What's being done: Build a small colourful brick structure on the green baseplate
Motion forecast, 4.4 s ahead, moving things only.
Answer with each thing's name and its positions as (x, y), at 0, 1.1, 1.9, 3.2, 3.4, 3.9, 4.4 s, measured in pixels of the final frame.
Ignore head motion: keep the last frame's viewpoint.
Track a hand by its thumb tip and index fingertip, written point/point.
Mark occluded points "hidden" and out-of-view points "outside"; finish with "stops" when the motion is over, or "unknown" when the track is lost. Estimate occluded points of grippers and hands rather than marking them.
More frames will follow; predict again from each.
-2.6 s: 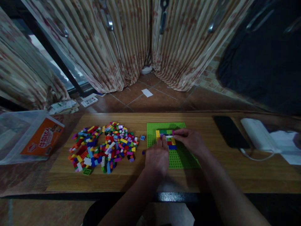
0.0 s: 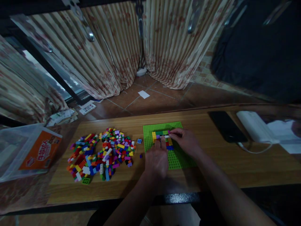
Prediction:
thin white brick: (166, 137) (171, 129) (164, 136) (165, 135) stops
right hand: (170, 134)/(168, 135) (173, 131)/(173, 130) (167, 136)/(166, 136) (166, 135)/(165, 135) (169, 131)/(167, 129) stops

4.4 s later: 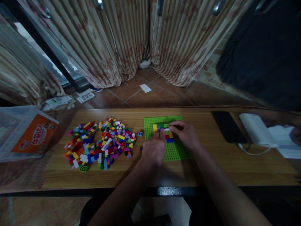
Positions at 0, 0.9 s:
right hand: (169, 127)/(169, 126) (175, 121)/(171, 123)

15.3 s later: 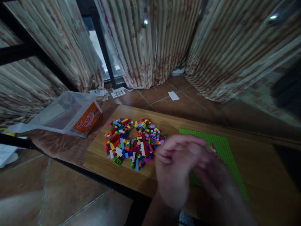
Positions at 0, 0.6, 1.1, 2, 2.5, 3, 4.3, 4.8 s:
white studded brick with yellow piece: hidden (203, 143) (187, 135) (184, 131) (184, 130) (184, 131) (183, 131) (181, 130)
small light purple brick: hidden (252, 148) (263, 148) (208, 150) (204, 149) (200, 149) (196, 150) (193, 149)
left hand: (183, 140)/(183, 138) (211, 150)/(212, 147) (199, 140)/(194, 139) (192, 136)/(188, 138) (191, 136)/(188, 136) (191, 136)/(188, 136) (190, 135)/(188, 137) (188, 135)/(187, 136)
right hand: (196, 145)/(193, 141) (212, 145)/(210, 139) (231, 145)/(230, 142) (201, 152)/(196, 147) (197, 151)/(195, 148) (192, 147)/(194, 146) (202, 145)/(205, 142) (195, 144)/(203, 139)

